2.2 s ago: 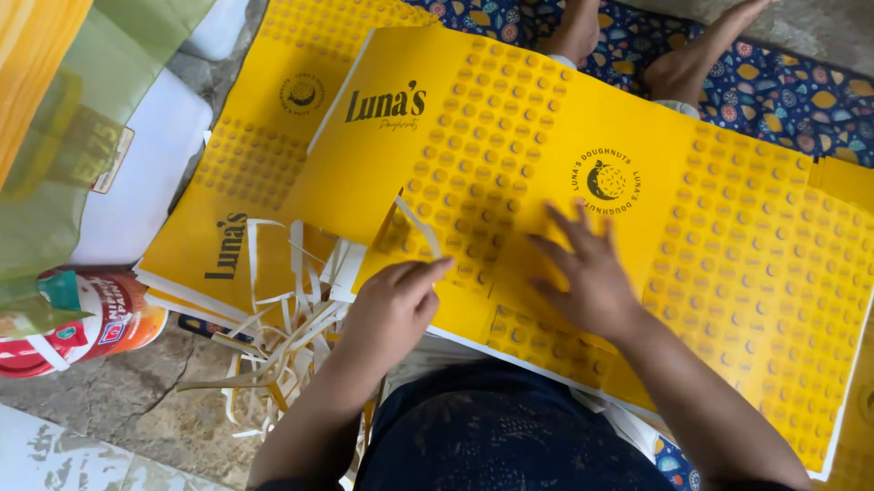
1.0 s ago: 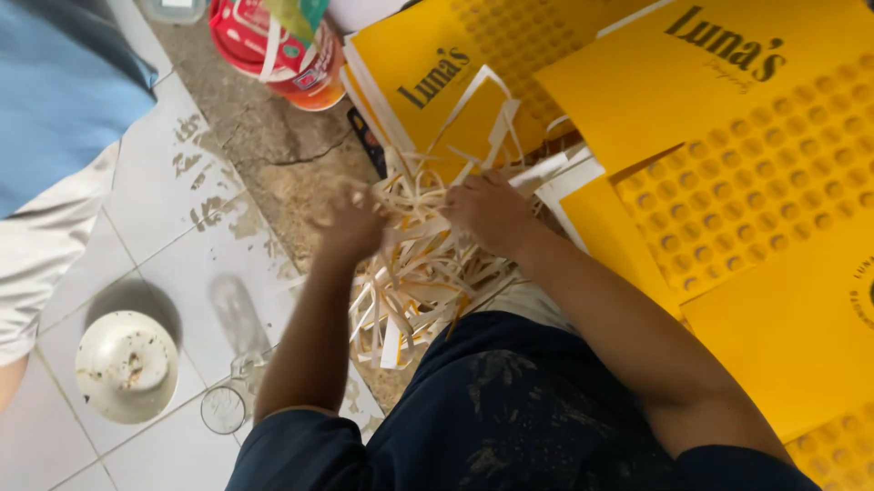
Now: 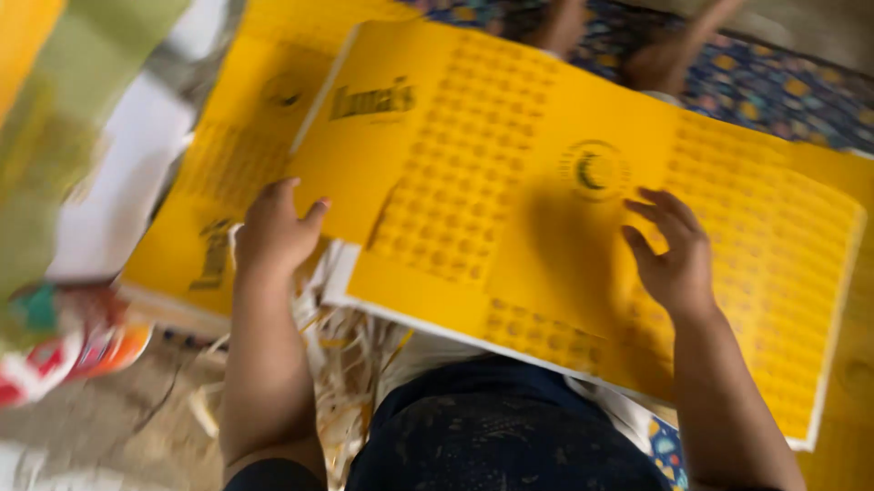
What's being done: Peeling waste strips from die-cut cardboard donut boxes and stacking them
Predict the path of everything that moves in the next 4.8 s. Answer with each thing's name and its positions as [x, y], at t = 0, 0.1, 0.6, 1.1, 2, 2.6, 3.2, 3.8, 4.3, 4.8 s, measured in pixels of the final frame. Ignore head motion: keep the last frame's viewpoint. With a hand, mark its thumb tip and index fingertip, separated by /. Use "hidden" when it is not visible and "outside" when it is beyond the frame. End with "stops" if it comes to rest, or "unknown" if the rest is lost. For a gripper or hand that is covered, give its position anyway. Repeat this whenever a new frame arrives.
yellow Luna's donut box sheet: [526, 177] [525, 180] [523, 192] [629, 225] [634, 219] [645, 214] [631, 226] [595, 233] [568, 198] [548, 200]
left hand: [324, 203]/[295, 181] [346, 165]/[313, 144] [311, 140]/[303, 129] [428, 190]/[413, 144] [407, 188]/[395, 151] [393, 185]/[388, 158] [376, 174]/[366, 141] [376, 201]/[369, 144] [328, 181]/[316, 142] [327, 174]/[318, 129]
right hand: [627, 230]/[628, 204] [694, 252]/[715, 229] [736, 274]/[788, 250] [573, 276]/[575, 241] [598, 167]/[609, 120] [811, 227]/[851, 214] [845, 301]/[846, 299] [824, 312]/[824, 308] [819, 358]/[866, 330] [797, 351]/[842, 324]

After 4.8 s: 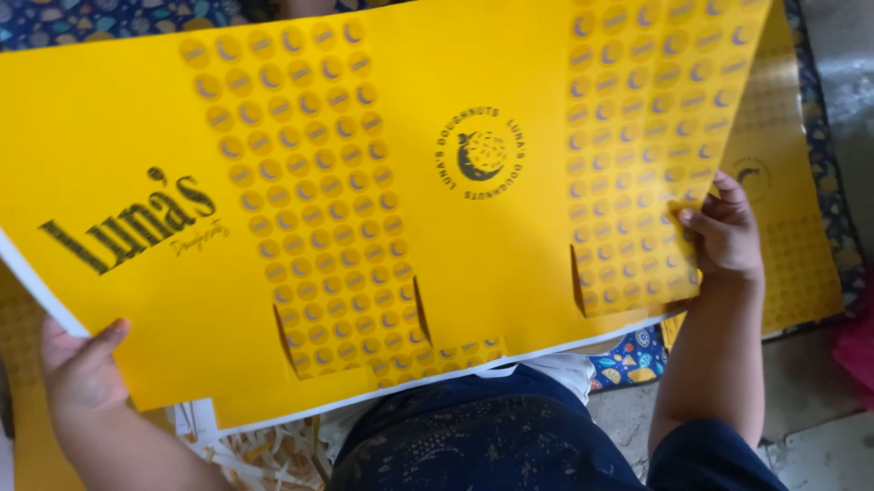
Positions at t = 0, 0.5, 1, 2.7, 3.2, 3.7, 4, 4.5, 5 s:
yellow Luna's donut box sheet: [403, 184] [379, 202] [375, 198] [437, 191] [607, 55] [726, 107] [713, 130] [694, 142] [705, 133]
left hand: [126, 321]/[84, 277] [126, 327]/[83, 286] [130, 329]/[84, 282] [185, 328]/[87, 265] unknown
right hand: [683, 218]/[709, 176] [672, 228]/[692, 186] [672, 229]/[691, 186] [709, 245]/[729, 217] [815, 262]/[858, 248] [822, 301]/[860, 307] [748, 293]/[754, 304] [727, 292]/[749, 299] [736, 290]/[745, 291]

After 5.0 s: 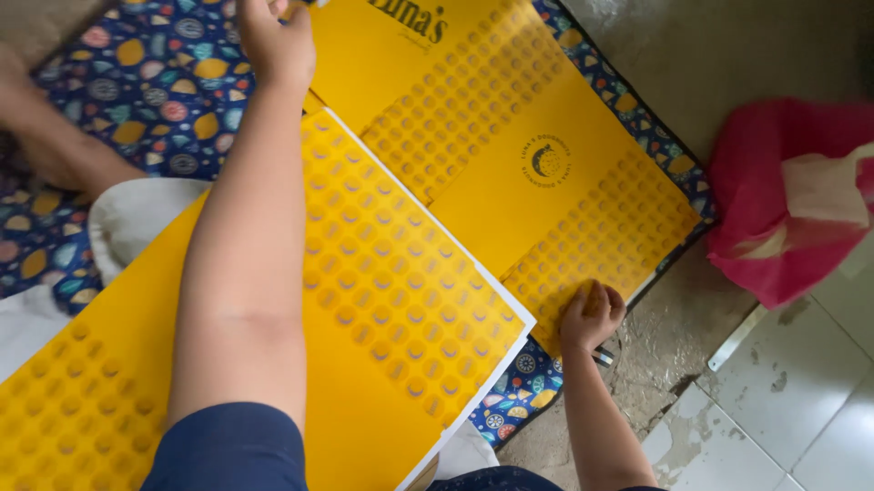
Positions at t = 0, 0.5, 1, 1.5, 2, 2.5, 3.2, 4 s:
yellow Luna's donut box sheet: [492, 130] [524, 151] stops
yellow Luna's donut box sheet: [164, 382] [164, 382] [243, 446] [224, 468] [205, 474] outside outside outside
long white and yellow waste strip: hidden hidden [377, 480] [377, 480] [377, 480] outside outside [357, 477]
left hand: [296, 13]/outside outside outside outside outside outside outside outside
right hand: [586, 291]/[596, 284] [613, 277]/[616, 268] [380, 257]/[387, 233] outside outside outside outside outside

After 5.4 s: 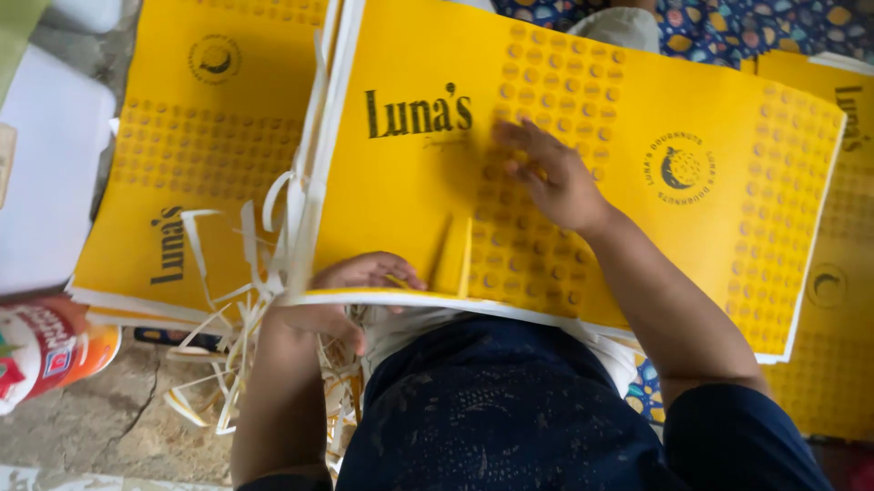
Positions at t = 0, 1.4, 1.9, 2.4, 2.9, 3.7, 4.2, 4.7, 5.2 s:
yellow Luna's donut box sheet: [587, 170] [565, 155] [559, 144] [544, 138] [546, 132] [550, 140] [552, 144] [541, 138] [536, 131]
long white and yellow waste strip: [471, 306] [462, 306] [496, 248] [483, 260] [507, 235] [530, 217] [522, 287] [503, 296] [519, 276]
left hand: [373, 351]/[412, 272] [443, 309]/[469, 273] [490, 231]/[484, 154] [508, 250]/[428, 152] [515, 263]/[483, 163] [540, 278]/[528, 203] [578, 272]/[570, 198] [563, 277]/[562, 196] [552, 282]/[552, 196]
right hand: [505, 173]/[495, 142] [514, 193]/[506, 132] [545, 300]/[551, 233] [535, 266]/[523, 244] [587, 287]/[610, 243] [662, 306]/[676, 266] [701, 300]/[695, 277] [766, 315]/[786, 273] outside/[868, 270]

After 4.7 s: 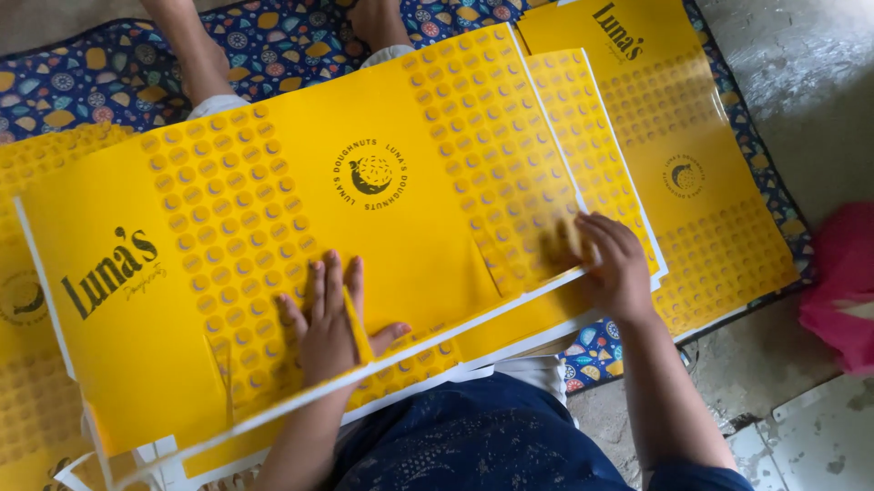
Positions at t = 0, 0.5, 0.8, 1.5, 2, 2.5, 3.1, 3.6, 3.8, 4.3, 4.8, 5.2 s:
yellow Luna's donut box sheet: [303, 225] [306, 214] [309, 223] [305, 218] [301, 214] [309, 207] [304, 201] [301, 214] [300, 216] [299, 230] [289, 249] [289, 249]
long white and yellow waste strip: [376, 366] [371, 346] [371, 348] [371, 349] [371, 350] [371, 346] [373, 341] [371, 342] [371, 342] [365, 342] [365, 270] [390, 220]
left hand: [403, 328]/[358, 261] [405, 332]/[353, 263] [401, 337]/[356, 263] [401, 336]/[356, 264] [401, 334]/[356, 263] [398, 332]/[354, 264] [397, 331]/[354, 260] [410, 334]/[355, 262] [403, 328]/[357, 259] [394, 356]/[377, 301] [294, 416]/[221, 381] [321, 298]/[331, 289]
right hand: [585, 264]/[577, 222] [659, 256]/[631, 187] [591, 179]/[588, 169] [579, 153]/[574, 159] [557, 118]/[546, 116] [529, 77]/[529, 82] [503, 44]/[513, 56] [511, 33]/outside [387, 205]/[384, 172] [383, 366]/[372, 331] [397, 301]/[402, 288] [469, 254]/[462, 247]

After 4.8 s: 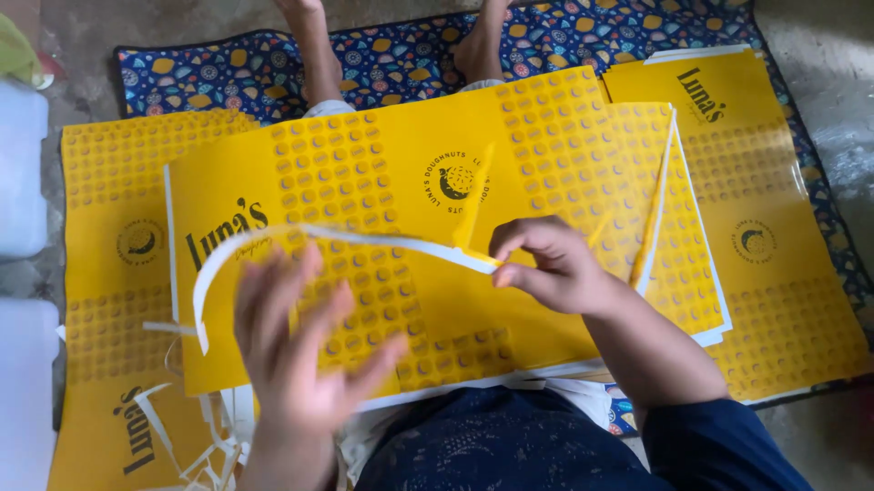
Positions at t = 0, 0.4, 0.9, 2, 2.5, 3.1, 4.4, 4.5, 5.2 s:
long white and yellow waste strip: [457, 255] [494, 212] [466, 186] [450, 276] [497, 296] [431, 306] [391, 257] [379, 263] [373, 310]
left hand: [403, 351]/[361, 303] [424, 267]/[434, 261] [329, 186]/[342, 179] [479, 281]/[477, 280] [443, 247]/[425, 209] [436, 211]/[450, 238] [334, 202]/[350, 157] [312, 201]/[322, 156] [77, 243]/[54, 224]
right hand: [494, 278]/[497, 270] [583, 236]/[572, 233] [564, 252]/[560, 240] [465, 229]/[485, 161] [446, 226]/[457, 199] [446, 232]/[444, 211] [413, 294]/[404, 294] [419, 311]/[408, 309] [534, 365]/[508, 344]

